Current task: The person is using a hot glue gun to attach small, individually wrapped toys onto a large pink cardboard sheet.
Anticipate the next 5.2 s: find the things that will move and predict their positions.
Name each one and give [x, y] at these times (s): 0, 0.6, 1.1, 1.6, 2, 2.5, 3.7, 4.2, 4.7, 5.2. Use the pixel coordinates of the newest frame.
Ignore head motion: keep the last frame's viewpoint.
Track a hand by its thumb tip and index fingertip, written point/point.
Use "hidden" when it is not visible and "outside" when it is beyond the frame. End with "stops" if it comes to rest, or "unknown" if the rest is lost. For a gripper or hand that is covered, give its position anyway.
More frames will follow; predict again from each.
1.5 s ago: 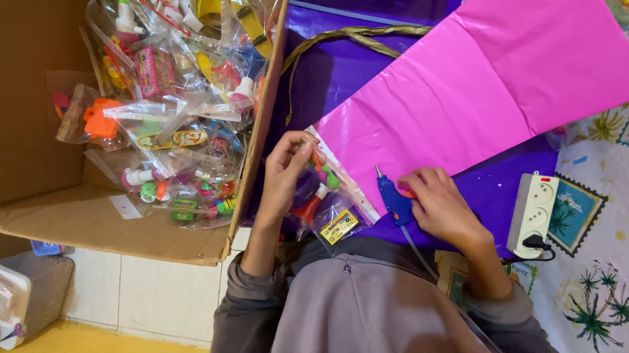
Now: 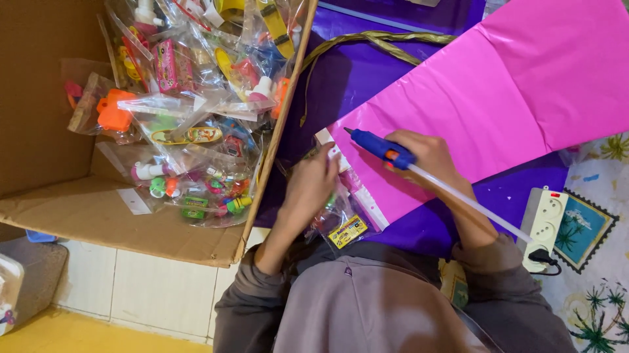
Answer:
blue hot glue gun: [382, 149] [366, 142] [367, 141] [365, 141] [365, 142] stops
clear bag with green and orange toy: [329, 196] [337, 192] stops
left hand: [343, 162]/[339, 149] [344, 174]/[335, 169] [346, 175]/[329, 150] [346, 176]/[340, 176] [351, 173]/[339, 172] [353, 173]/[332, 150] [349, 172]/[337, 167] [352, 173]/[331, 149] [348, 172]/[331, 149] [349, 173]/[336, 163]
right hand: [383, 165]/[387, 142] [370, 157]/[373, 139] [367, 156]/[373, 139] [366, 156]/[373, 140] [370, 154]/[373, 142] [374, 161]/[378, 144] [375, 160]/[379, 144] [378, 159]/[379, 143] [383, 157]/[379, 143] [384, 158]/[377, 140]

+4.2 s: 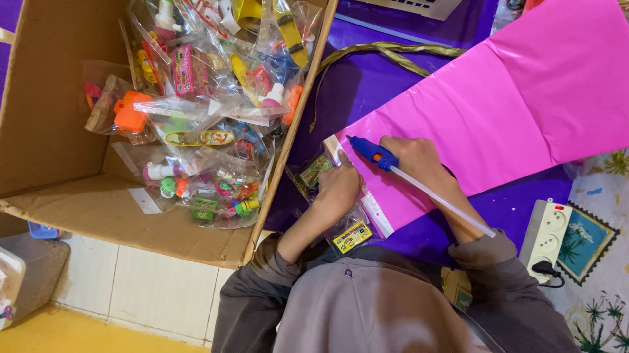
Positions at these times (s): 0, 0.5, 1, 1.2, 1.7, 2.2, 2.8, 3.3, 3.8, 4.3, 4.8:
blue hot glue gun: [374, 153] [373, 153] [373, 154] [372, 153] [373, 153] [380, 147] [387, 143] [381, 147] [384, 146] [384, 145] [378, 144]
clear bag with green and orange toy: [346, 197] [345, 197] [347, 197] [347, 197] [346, 196] [346, 199] [348, 185] [349, 178] [357, 173] [356, 169] [351, 168]
left hand: [359, 180]/[338, 156] [356, 179]/[339, 155] [357, 180]/[344, 170] [356, 181]/[347, 174] [359, 178]/[338, 154] [357, 183]/[344, 179] [345, 155]/[345, 144] [344, 148]/[344, 143] [353, 145]/[353, 139] [349, 150]/[350, 142] [346, 147]/[345, 140]
right hand: [385, 167]/[387, 152] [390, 165]/[387, 151] [391, 166]/[385, 148] [391, 166]/[386, 150] [388, 169]/[383, 148] [378, 163]/[389, 159] [362, 167]/[370, 158] [353, 165]/[360, 160] [354, 166]/[362, 160] [355, 164]/[363, 159] [359, 162]/[368, 152]

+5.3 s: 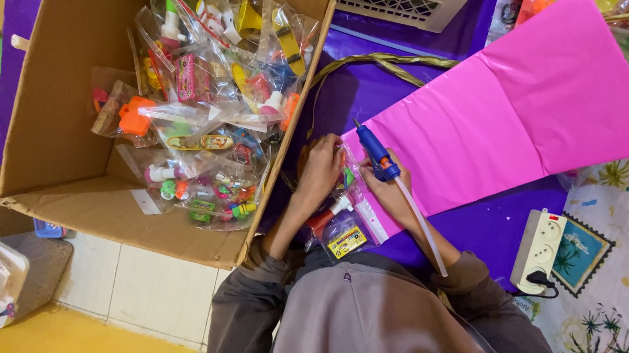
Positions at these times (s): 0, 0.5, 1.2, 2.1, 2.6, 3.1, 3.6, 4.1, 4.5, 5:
blue hot glue gun: [376, 152] [376, 153] [366, 148] [363, 147] [363, 147] [365, 147] [366, 147] [377, 142] [377, 145] [402, 153]
left hand: [341, 152]/[340, 146] [341, 151]/[338, 145] [339, 142]/[338, 138] [346, 149]/[338, 140] [346, 150]/[342, 141] [351, 159]/[342, 139] [354, 160]/[344, 136] [356, 176]/[346, 145] [352, 176]/[346, 145] [353, 171]/[347, 146]
right hand: [359, 169]/[366, 160] [362, 172]/[369, 160] [360, 164]/[364, 151] [360, 163]/[364, 151] [359, 164]/[364, 151] [359, 165]/[364, 154] [359, 165]/[365, 154] [362, 161]/[366, 152] [360, 160]/[364, 154] [386, 165]/[388, 158]

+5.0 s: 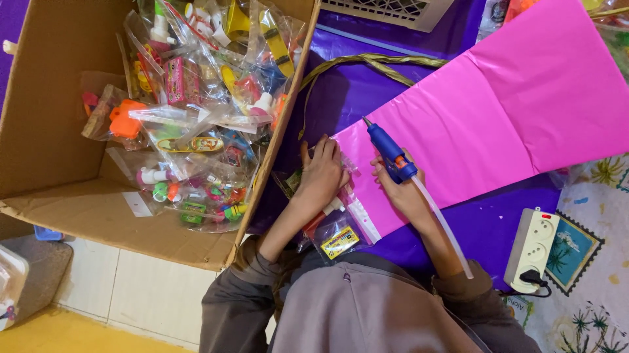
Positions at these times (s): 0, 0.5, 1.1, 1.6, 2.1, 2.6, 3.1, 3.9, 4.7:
blue hot glue gun: [391, 153] [395, 166] [368, 168] [364, 167] [365, 169] [365, 171] [378, 171] [392, 167] [391, 167]
clear bag with green and orange toy: [339, 174] [323, 174] [322, 172] [322, 172] [323, 173] [323, 174] [325, 176] [336, 173] [336, 173]
left hand: [345, 171]/[338, 146] [339, 150]/[338, 148] [334, 137]/[332, 147] [334, 133]/[329, 148] [335, 134]/[329, 148] [334, 137]/[329, 148] [339, 155]/[337, 149] [339, 161]/[338, 146] [345, 176]/[338, 147]
right hand: [375, 166]/[377, 158] [384, 173]/[388, 175] [364, 181]/[371, 174] [361, 182]/[369, 173] [363, 184]/[374, 176] [363, 186]/[376, 181] [373, 186]/[384, 183] [384, 181]/[392, 172] [384, 180]/[390, 173]

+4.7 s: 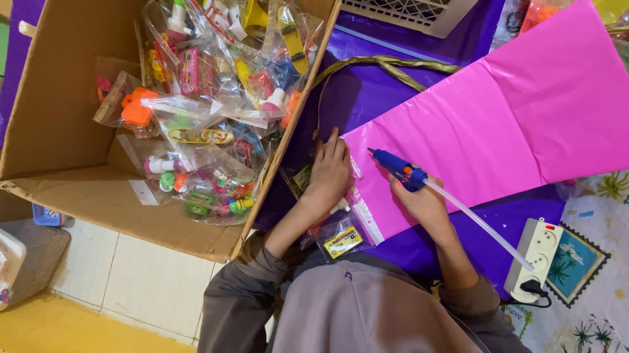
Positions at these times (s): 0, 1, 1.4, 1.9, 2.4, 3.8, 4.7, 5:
blue hot glue gun: [400, 170] [403, 172] [399, 176] [383, 178] [374, 171] [386, 174] [397, 178] [400, 180]
left hand: [351, 176]/[345, 147] [351, 162]/[345, 151] [348, 153]/[343, 148] [347, 145]/[342, 145] [347, 144]/[343, 145] [349, 165]/[348, 149] stops
right hand: [392, 182]/[398, 175] [396, 184]/[401, 181] [392, 186]/[398, 187] [378, 190]/[386, 188] [370, 183]/[378, 181] [382, 187]/[390, 182] [391, 190]/[396, 188] [392, 190]/[399, 191]

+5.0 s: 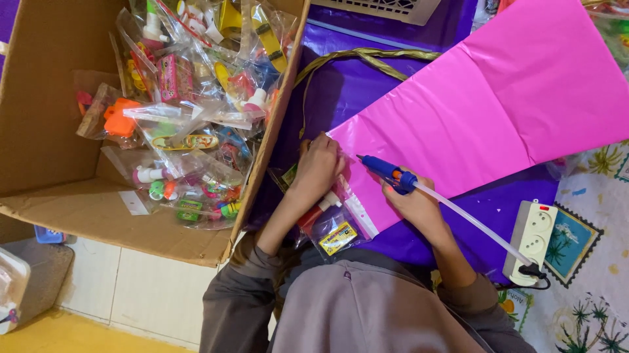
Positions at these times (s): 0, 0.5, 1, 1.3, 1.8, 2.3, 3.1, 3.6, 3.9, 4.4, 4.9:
blue hot glue gun: [389, 174] [370, 174] [364, 170] [364, 169] [363, 168] [365, 169] [383, 174] [386, 181] [390, 183] [378, 184] [366, 177]
left hand: [343, 158]/[336, 149] [337, 144]/[336, 147] [336, 145]/[335, 147] [335, 146]/[336, 148] [335, 145]/[335, 146] [336, 145]/[336, 147] [336, 167]/[337, 153] [336, 170]/[338, 153] [342, 166]/[339, 156] [338, 152]/[335, 154] [337, 151]/[336, 155]
right hand: [382, 185]/[388, 185] [365, 187]/[375, 184] [360, 183]/[371, 181] [362, 182]/[372, 179] [362, 181]/[372, 178] [363, 182]/[374, 180] [377, 187]/[384, 186] [378, 193]/[384, 193] [383, 195]/[388, 196] [371, 197]/[379, 196] [363, 189]/[371, 186]

